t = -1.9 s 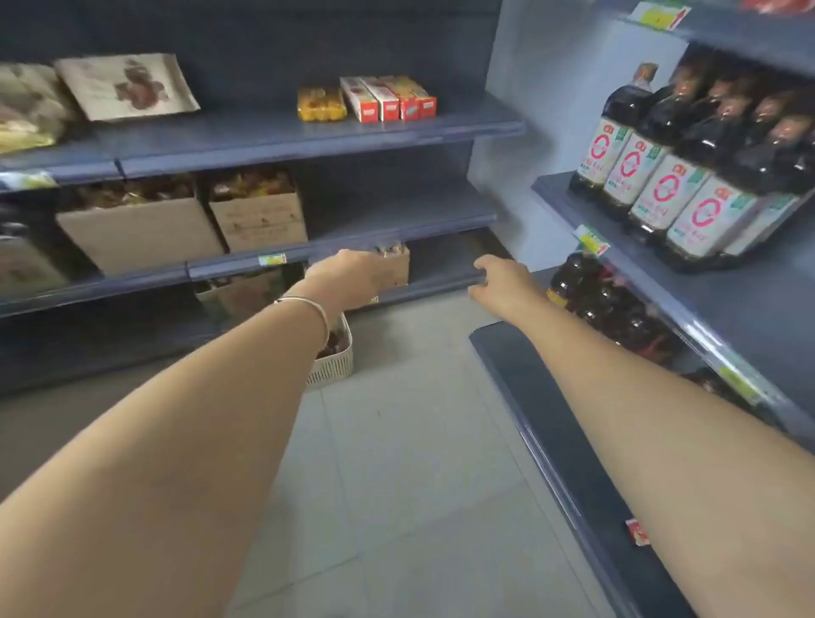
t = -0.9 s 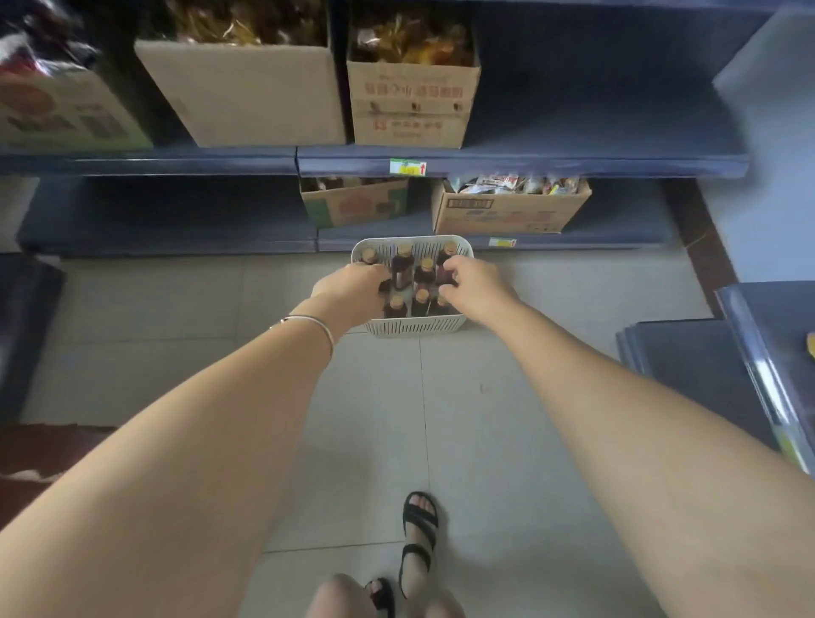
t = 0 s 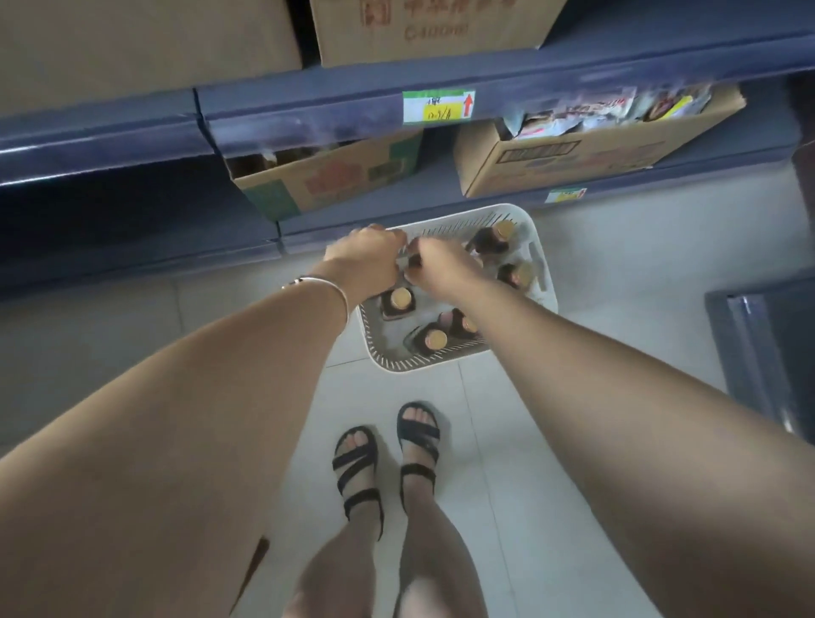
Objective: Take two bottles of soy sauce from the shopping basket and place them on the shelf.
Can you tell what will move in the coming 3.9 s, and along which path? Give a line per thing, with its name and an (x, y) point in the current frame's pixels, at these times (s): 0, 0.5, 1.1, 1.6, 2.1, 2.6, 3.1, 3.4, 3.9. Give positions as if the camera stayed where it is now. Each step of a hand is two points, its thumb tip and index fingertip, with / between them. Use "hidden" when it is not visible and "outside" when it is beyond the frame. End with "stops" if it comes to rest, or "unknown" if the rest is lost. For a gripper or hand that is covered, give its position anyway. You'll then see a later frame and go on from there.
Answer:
red-label soy sauce bottle: (382, 273) (382, 273) (389, 266) (392, 241) (420, 214) (739, 573) hidden hidden hidden
red-label soy sauce bottle: (399, 302) (399, 302) (396, 305) (428, 271) (496, 234) (787, 440) hidden hidden hidden
left hand: (392, 262)/(399, 241) (377, 286)/(384, 254) (404, 276)/(390, 254) (407, 237)/(390, 224) (448, 193)/(417, 161) outside unknown
right hand: (412, 267)/(409, 261) (403, 314)/(394, 286) (387, 318)/(386, 289) (414, 263)/(427, 253) (488, 188)/(508, 195) outside unknown

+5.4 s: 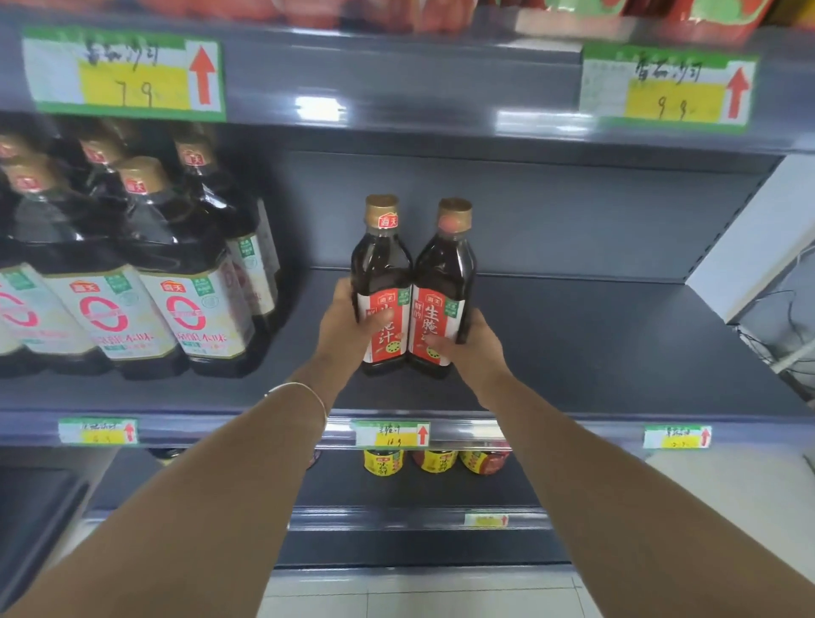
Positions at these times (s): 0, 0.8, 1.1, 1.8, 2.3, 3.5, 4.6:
red-label soy sauce bottle: (382, 288) (357, 248) (358, 237) (356, 226) (352, 226) (350, 237) hidden
red-label soy sauce bottle: (441, 291) (420, 252) (422, 238) (419, 229) (410, 228) (404, 239) hidden
left hand: (394, 306)/(373, 285) (360, 265)/(346, 236) (358, 253)/(351, 230) (379, 266)/(341, 242) (377, 264)/(339, 240) (339, 316)/(319, 278) unknown
right hand: (423, 335)/(445, 316) (412, 292)/(425, 279) (417, 273)/(427, 264) (404, 273)/(430, 259) (398, 273)/(416, 253) (386, 307)/(410, 280) outside

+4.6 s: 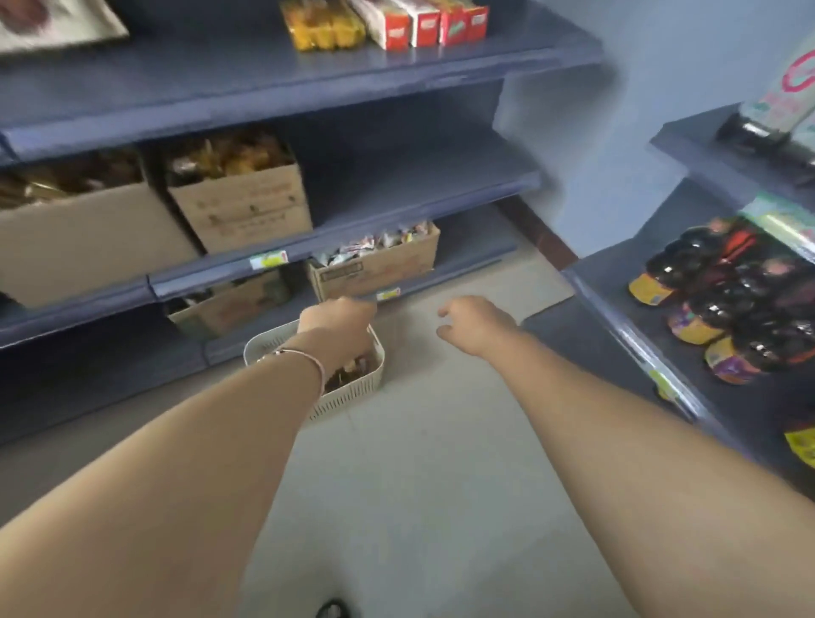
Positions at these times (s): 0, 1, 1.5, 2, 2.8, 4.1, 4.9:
red-label soy sauce bottle: hidden (292, 330) (292, 330) (293, 331) (277, 302) (724, 342) outside
red-label soy sauce bottle: hidden (317, 348) (317, 348) (316, 344) (308, 311) (795, 396) outside
left hand: (360, 323)/(369, 315) (280, 334)/(282, 326) (299, 344)/(294, 325) (309, 339)/(301, 333) (293, 311)/(284, 304) (766, 320)/(748, 281) outside
right hand: (438, 324)/(438, 312) (308, 333)/(310, 329) (324, 348)/(319, 331) (311, 351)/(318, 335) (298, 317)/(312, 311) outside outside

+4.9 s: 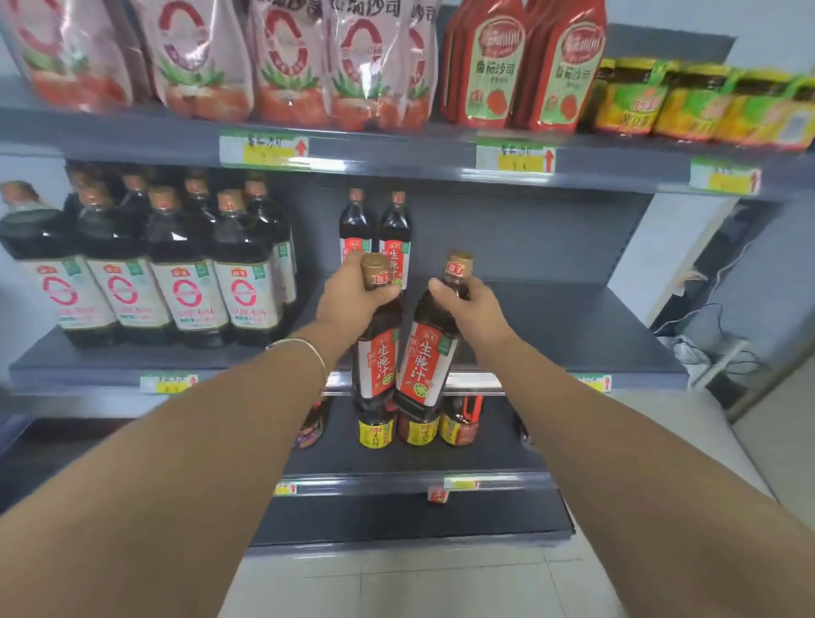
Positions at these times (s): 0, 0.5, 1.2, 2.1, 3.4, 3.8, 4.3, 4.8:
red-label soy sauce bottle: (377, 336) (371, 280) (363, 279) (356, 263) stops
red-label soy sauce bottle: (432, 342) (412, 289) (403, 288) (396, 274) (398, 272) stops
left hand: (398, 285)/(378, 264) (382, 237)/(371, 223) (372, 292)/(356, 278) (376, 276)/(341, 244) (358, 273)/(349, 257) (360, 281)/(339, 258) (303, 344)/(300, 328) outside
right hand: (429, 281)/(437, 280) (401, 249)/(408, 245) (396, 315)/(407, 295) (390, 297)/(400, 278) (391, 294)/(400, 276) (391, 299)/(409, 284) (344, 341)/(352, 319) outside/(94, 588)

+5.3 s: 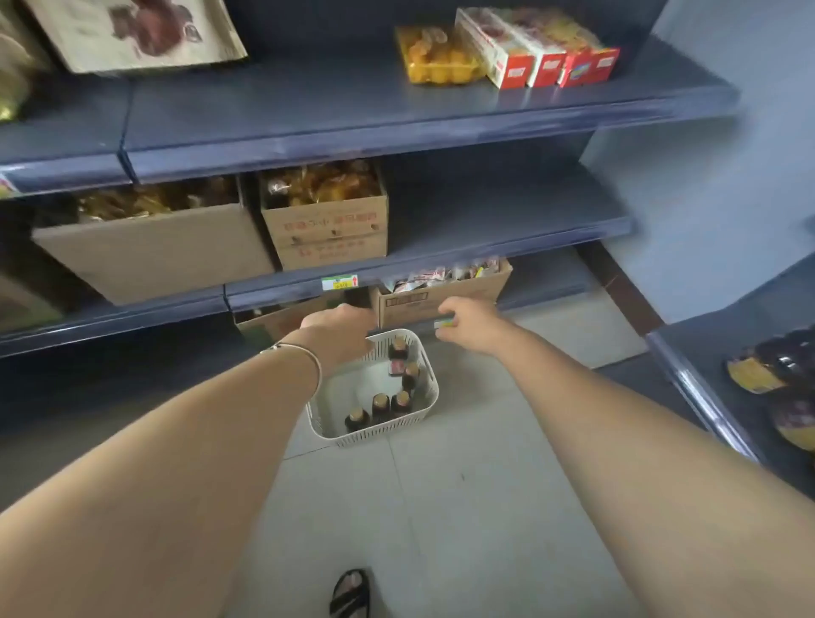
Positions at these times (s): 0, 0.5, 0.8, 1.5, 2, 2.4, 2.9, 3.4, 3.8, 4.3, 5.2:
red-label soy sauce bottle: (357, 419) (357, 419) (357, 419) (345, 394) (337, 379) (334, 378) (359, 311) (440, 229) (712, 273) outside outside
red-label soy sauce bottle: (381, 408) (381, 408) (381, 408) (369, 397) (366, 389) (370, 384) (405, 312) (503, 259) (772, 340) outside outside
left hand: (371, 340)/(372, 325) (363, 354)/(363, 347) (353, 407)/(357, 394) (354, 395)/(347, 387) (346, 383)/(335, 369) (344, 376)/(335, 369) (367, 297)/(359, 292) (467, 196)/(459, 185) outside outside outside
right hand: (432, 332)/(437, 310) (394, 347)/(396, 339) (375, 394)/(373, 383) (375, 385)/(368, 381) (352, 388)/(373, 361) (360, 381)/(369, 373) (390, 295)/(405, 291) (502, 207)/(525, 211) outside unknown

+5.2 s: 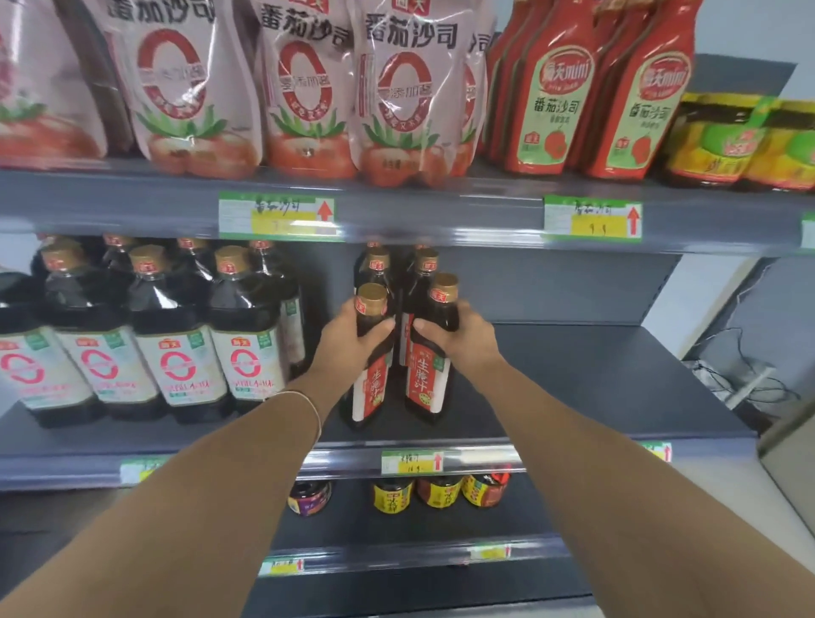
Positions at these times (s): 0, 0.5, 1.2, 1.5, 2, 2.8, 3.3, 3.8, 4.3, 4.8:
red-label soy sauce bottle: (369, 357) (360, 352) (370, 343) (372, 342) (373, 343) (380, 343) (380, 343) hidden hidden hidden
left hand: (391, 319)/(372, 303) (384, 365)/(357, 320) (364, 360)/(374, 319) (362, 361)/(375, 320) (371, 364)/(371, 318) (311, 453)/(326, 436) outside unknown
right hand: (414, 319)/(435, 307) (418, 381)/(436, 346) (423, 408)/(424, 358) (427, 395)/(419, 366) (417, 395)/(426, 373) (425, 444)/(422, 430) outside unknown

